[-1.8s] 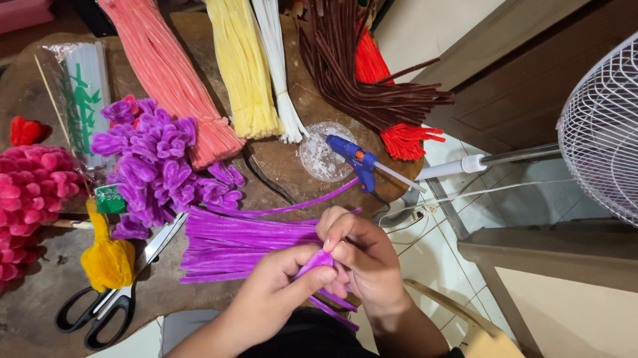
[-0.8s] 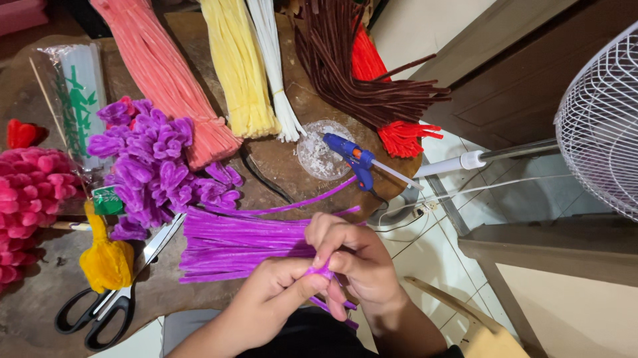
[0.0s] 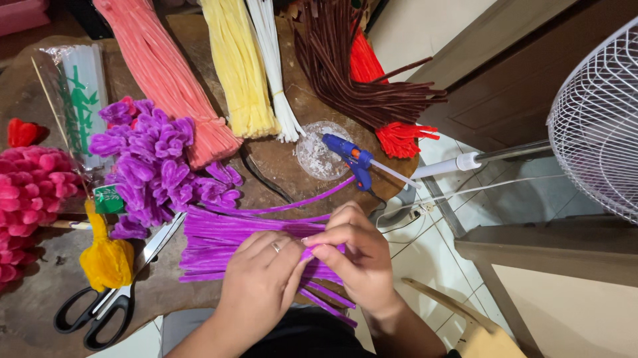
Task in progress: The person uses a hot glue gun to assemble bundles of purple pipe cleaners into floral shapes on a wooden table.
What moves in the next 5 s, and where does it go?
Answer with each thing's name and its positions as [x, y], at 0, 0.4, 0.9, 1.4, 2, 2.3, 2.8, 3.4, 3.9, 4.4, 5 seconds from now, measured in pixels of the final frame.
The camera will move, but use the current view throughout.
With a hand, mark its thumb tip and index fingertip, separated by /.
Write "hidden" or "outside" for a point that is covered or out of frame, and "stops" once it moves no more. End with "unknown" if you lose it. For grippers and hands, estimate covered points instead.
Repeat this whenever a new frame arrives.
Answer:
purple pipe cleaner petal: [308, 254] [319, 283] [318, 271] [310, 258] [295, 251] [288, 244] [293, 254] [337, 273] [331, 284] [329, 285] [326, 280]
blue hot glue gun: [353, 157] [353, 157] [353, 157] [353, 157] [353, 157] [353, 157] [384, 150] [425, 234] [417, 252] [415, 250] [416, 241]
left hand: [309, 256]/[303, 255] [317, 261]/[328, 258] [309, 253]/[308, 250] [302, 243]/[315, 233] [284, 235]/[294, 232] [282, 236]/[287, 222] [288, 241]/[277, 235] [330, 256]/[319, 245] [323, 265]/[315, 254] [323, 265]/[316, 254] [321, 260]/[316, 251]
right hand: [316, 247]/[308, 241] [329, 248]/[315, 246] [338, 248]/[322, 243] [310, 302]/[314, 276] [350, 261]/[351, 248] [361, 193]/[377, 175] [378, 167]/[370, 158] [427, 249]/[407, 215] [414, 260]/[399, 232] [412, 257]/[398, 230] [410, 256]/[403, 226]

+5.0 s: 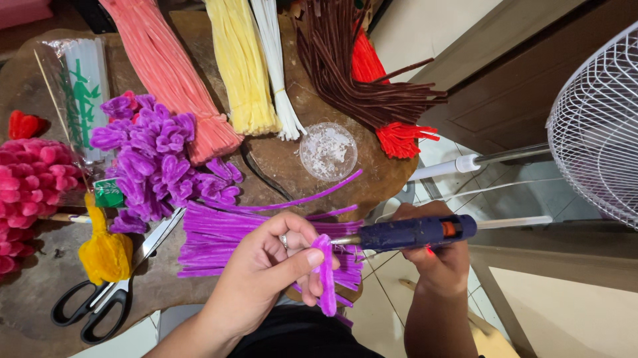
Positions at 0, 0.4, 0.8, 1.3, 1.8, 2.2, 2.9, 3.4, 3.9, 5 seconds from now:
purple pipe cleaner petal: [326, 274] [325, 275] [322, 273] [298, 249] [299, 240] [304, 239] [320, 254] [326, 260] [330, 262] [316, 245]
blue hot glue gun: [419, 233] [418, 232] [419, 209] [356, 163] stops
left hand: [322, 255]/[317, 245] [320, 255]/[315, 246] [316, 253]/[312, 244] [289, 238]/[282, 227] [289, 224]/[281, 219] [299, 233]/[297, 228] [310, 250]/[304, 240] [320, 260]/[314, 251] [320, 263]/[317, 255] [310, 253]/[309, 240]
right hand: [410, 252]/[403, 223] [410, 250]/[404, 224] [414, 227]/[414, 201] [351, 174]/[356, 166] [360, 228]/[359, 215] [314, 274]/[310, 271] [326, 274]/[335, 255] [327, 267]/[343, 250] [326, 271]/[327, 238] [317, 247]/[319, 238]

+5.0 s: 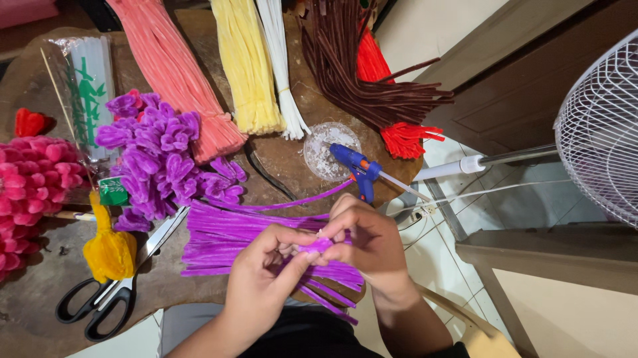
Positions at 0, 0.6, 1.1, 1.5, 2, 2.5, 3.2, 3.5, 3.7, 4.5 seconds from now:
purple pipe cleaner petal: [319, 247] [313, 239] [322, 273] [324, 279] [317, 285] [309, 347] outside outside [298, 356] [306, 346]
left hand: [312, 255]/[312, 242] [312, 250]/[320, 232] [326, 270]/[332, 293] [328, 275]/[327, 303] [323, 279]/[314, 306] [312, 336]/[315, 352] outside/[333, 351] outside/[338, 352] outside/[327, 345] outside
right hand: [320, 249]/[322, 239] [321, 238]/[324, 238] [328, 262]/[326, 259] [330, 274]/[329, 266] [324, 277]/[321, 272] [319, 341]/[318, 335] outside outside outside [313, 353]/[313, 343]

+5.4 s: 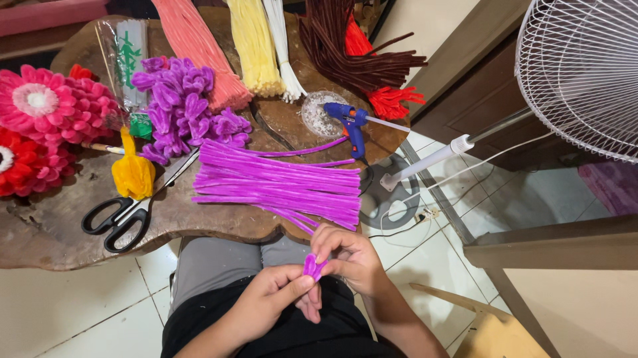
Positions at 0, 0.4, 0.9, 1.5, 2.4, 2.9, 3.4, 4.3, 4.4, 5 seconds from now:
purple pipe cleaner petal: [313, 266] [307, 260] [298, 253] [304, 254] [304, 256] [304, 260] [295, 226] [269, 171] [268, 174] [228, 144]
left hand: [314, 278]/[317, 301] [306, 271]/[312, 292] [298, 265]/[296, 277] [304, 267]/[305, 279] [300, 269]/[298, 281] [308, 269]/[312, 287] [294, 239]/[302, 257] [270, 186]/[276, 203] [272, 186]/[276, 202] [229, 156]/[245, 158]
right hand: [320, 268]/[319, 261] [314, 264]/[310, 253] [304, 255]/[311, 251] [308, 252]/[313, 253] [293, 266]/[304, 258] [305, 253]/[305, 249] [299, 230]/[303, 217] [271, 171]/[270, 159] [268, 168]/[269, 166] [311, 180]/[308, 171]

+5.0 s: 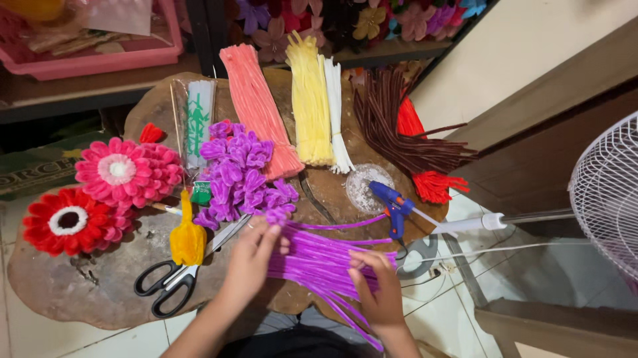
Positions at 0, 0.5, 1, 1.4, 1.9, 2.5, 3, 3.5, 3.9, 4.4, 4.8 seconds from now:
purple pipe cleaner petal: [276, 216] [268, 215] [205, 166] hidden hidden hidden hidden hidden hidden hidden hidden
purple pipe cleaner: hidden hidden hidden hidden [339, 305] [360, 270] [365, 265] [352, 294] [336, 288] [364, 312] [369, 312]
left hand: [276, 230]/[289, 230] [268, 225]/[285, 231] [204, 179]/[192, 160] [218, 203]/[215, 187] [339, 293]/[335, 285] [317, 277]/[318, 268] [340, 278]/[343, 275] [331, 266]/[334, 263] [287, 220]/[256, 182] [356, 289]/[358, 284] [359, 291]/[362, 289]
right hand: [352, 269]/[349, 255] [332, 268]/[325, 266] [340, 279]/[335, 275] [359, 267]/[356, 264] [336, 320]/[342, 304] [415, 279]/[409, 278] [408, 282]/[407, 277] outside outside [372, 293]/[377, 285] [372, 285]/[374, 281]

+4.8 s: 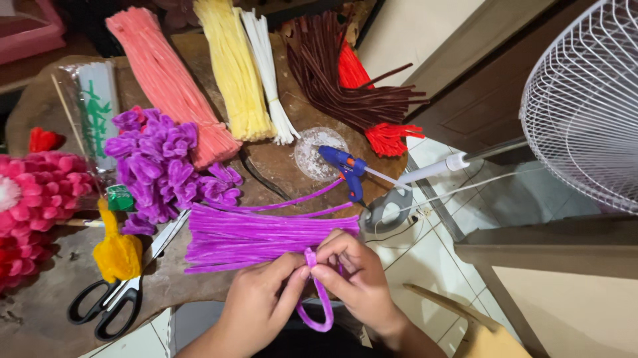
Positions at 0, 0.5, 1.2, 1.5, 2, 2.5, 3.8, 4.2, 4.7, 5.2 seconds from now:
purple pipe cleaner: [318, 293] [309, 282] [294, 295] [288, 298] [287, 261] [297, 247] [298, 252] [307, 229] [298, 231] [312, 238]
left hand: [306, 273]/[311, 269] [301, 273]/[305, 272] [288, 265]/[290, 276] [288, 266]/[288, 281] [298, 271]/[292, 265] [294, 258]/[293, 266] [300, 261]/[300, 263] [302, 241]/[304, 239] [304, 250]/[295, 232] [301, 238]/[308, 251]
right hand: [315, 266]/[318, 261] [303, 267]/[311, 259] [294, 261]/[291, 257] [294, 260]/[294, 256] [295, 252]/[293, 248] [302, 249]/[314, 235] [310, 243]/[318, 241] [326, 229]/[332, 214] [351, 197]/[357, 198] [322, 236]/[327, 233]

